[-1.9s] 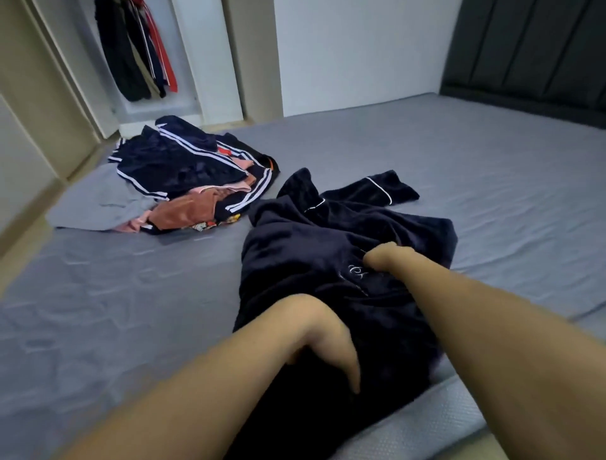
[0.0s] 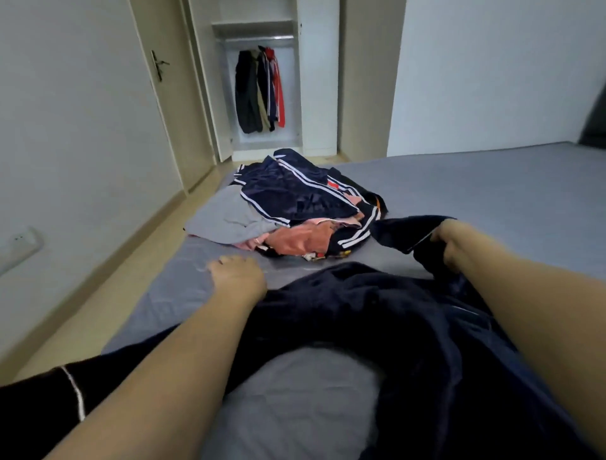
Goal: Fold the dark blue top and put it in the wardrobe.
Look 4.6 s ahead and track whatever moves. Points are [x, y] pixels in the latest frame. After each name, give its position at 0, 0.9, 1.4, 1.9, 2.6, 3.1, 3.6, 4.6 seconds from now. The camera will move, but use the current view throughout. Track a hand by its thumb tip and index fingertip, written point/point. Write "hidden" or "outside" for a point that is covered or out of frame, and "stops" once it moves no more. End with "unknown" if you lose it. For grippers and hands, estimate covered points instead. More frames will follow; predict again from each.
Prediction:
dark blue velvet top: [426, 346] [433, 368] [385, 322] [393, 328] [436, 367] [459, 403] [467, 426] [489, 445]
left hand: [252, 278]/[243, 261] [375, 278]/[360, 270] [361, 267]/[344, 247] [345, 303]/[327, 289] [339, 302]/[331, 298] [358, 356]/[351, 338] outside [434, 396]/[407, 376]
right hand: [431, 241]/[428, 243] [462, 291]/[459, 283] [395, 263]/[401, 246] [416, 289]/[419, 274] [562, 372]/[557, 370] [597, 454]/outside outside [594, 434]/[575, 386]

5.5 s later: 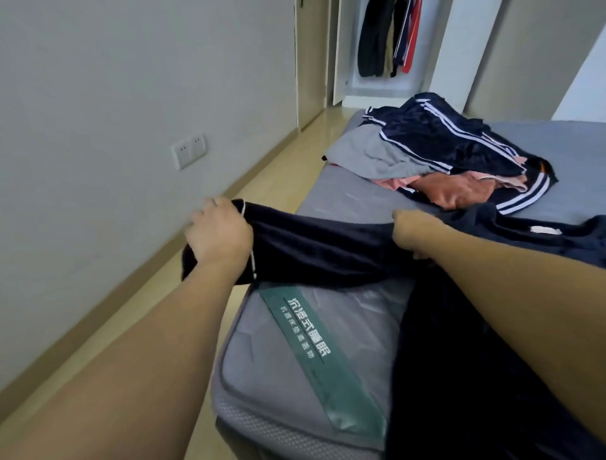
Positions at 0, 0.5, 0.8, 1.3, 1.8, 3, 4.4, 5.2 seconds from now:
dark blue velvet top: [492, 332] [488, 308] [463, 280] [500, 314] [553, 343] outside [531, 325] [523, 325]
left hand: [229, 217]/[219, 212] [317, 232]/[303, 225] [333, 189]/[330, 160] [359, 250]/[358, 241] [509, 233]/[477, 215] outside [438, 227]/[430, 215] [523, 265]/[515, 242]
right hand: [403, 230]/[397, 220] [399, 236]/[410, 220] [398, 185]/[417, 171] [472, 240]/[479, 226] outside outside outside outside

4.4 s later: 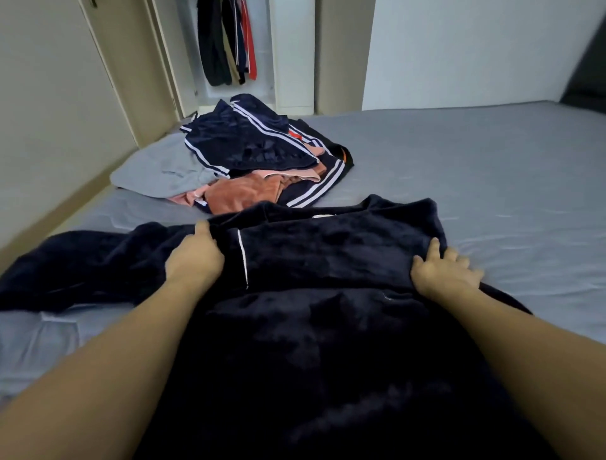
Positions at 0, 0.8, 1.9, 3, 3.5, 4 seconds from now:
dark blue velvet top: [322, 327] [325, 325] [169, 346] [332, 332] [342, 334] [318, 325]
left hand: [209, 244]/[203, 231] [300, 265]/[298, 239] outside [325, 255]/[336, 225] [315, 255]/[322, 227] [206, 289]/[202, 252]
right hand: [420, 257]/[438, 241] [388, 227]/[411, 214] outside/[31, 255] [429, 168]/[399, 201] [404, 215]/[397, 211] [361, 234]/[369, 216]

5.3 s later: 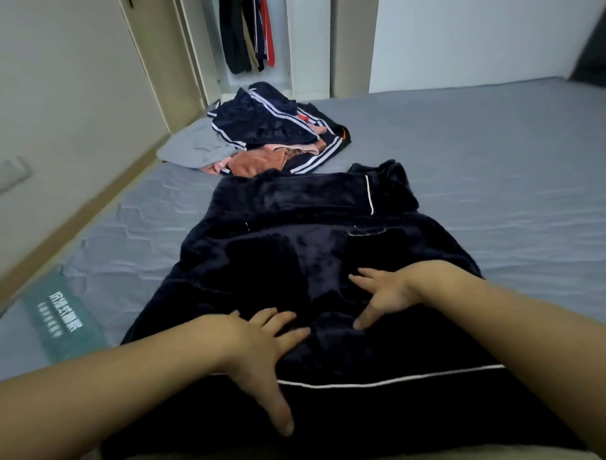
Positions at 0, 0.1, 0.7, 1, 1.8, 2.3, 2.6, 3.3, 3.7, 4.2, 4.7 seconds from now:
dark blue velvet top: [317, 294] [322, 296] [322, 268] [325, 277] [321, 228] [323, 230] [319, 199] [317, 230] [313, 225] [315, 257] [273, 275]
left hand: [291, 416]/[308, 320] [270, 406]/[298, 329] [323, 310]/[297, 271] [280, 294]/[293, 259] [225, 163]/[227, 152] [233, 189]/[213, 195] [206, 136]/[189, 138] [224, 183]/[214, 190] [235, 185]/[222, 199] [205, 190]/[203, 203] [198, 271]/[210, 279]
right hand: [349, 319]/[350, 273] [361, 336]/[356, 287] [366, 284]/[351, 272] [372, 347]/[358, 272] [427, 190]/[432, 176] [395, 185]/[401, 202] [418, 126]/[426, 124] [400, 170]/[416, 178] [379, 179]/[388, 193] [428, 210]/[434, 215] [207, 212]/[245, 209]

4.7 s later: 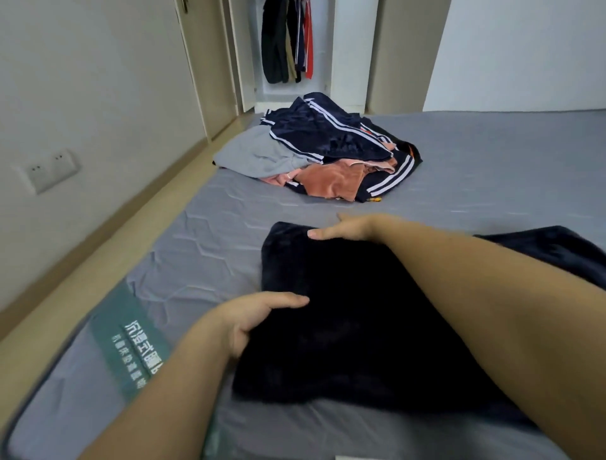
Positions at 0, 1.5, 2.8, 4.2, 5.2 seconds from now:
dark blue velvet top: [388, 322] [430, 304] [327, 270] outside outside
left hand: [311, 314]/[317, 323] [523, 384]/[484, 356] [290, 206]/[274, 200] outside outside
right hand: [306, 237]/[329, 231] [494, 245]/[493, 259] [347, 197]/[359, 217] outside outside

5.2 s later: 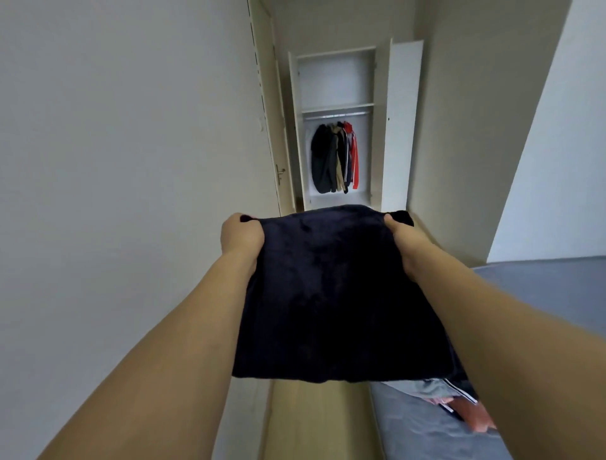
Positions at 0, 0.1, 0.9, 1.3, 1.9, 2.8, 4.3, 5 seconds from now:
dark blue velvet top: [336, 296] [329, 271] [312, 157] [322, 133] [324, 116] [324, 93] [316, 101] [324, 96]
left hand: [251, 232]/[260, 225] [254, 214]/[264, 210] [282, 137]/[286, 135] [303, 118]/[307, 117] [307, 104]/[310, 103] [308, 82]/[310, 81] [314, 96]/[311, 98] [356, 93]/[357, 87]
right hand: [380, 212]/[379, 231] [372, 199]/[373, 219] [335, 133]/[338, 143] [343, 116]/[347, 125] [338, 102]/[340, 109] [330, 86]/[330, 87] [329, 98]/[330, 101] [362, 93]/[366, 90]

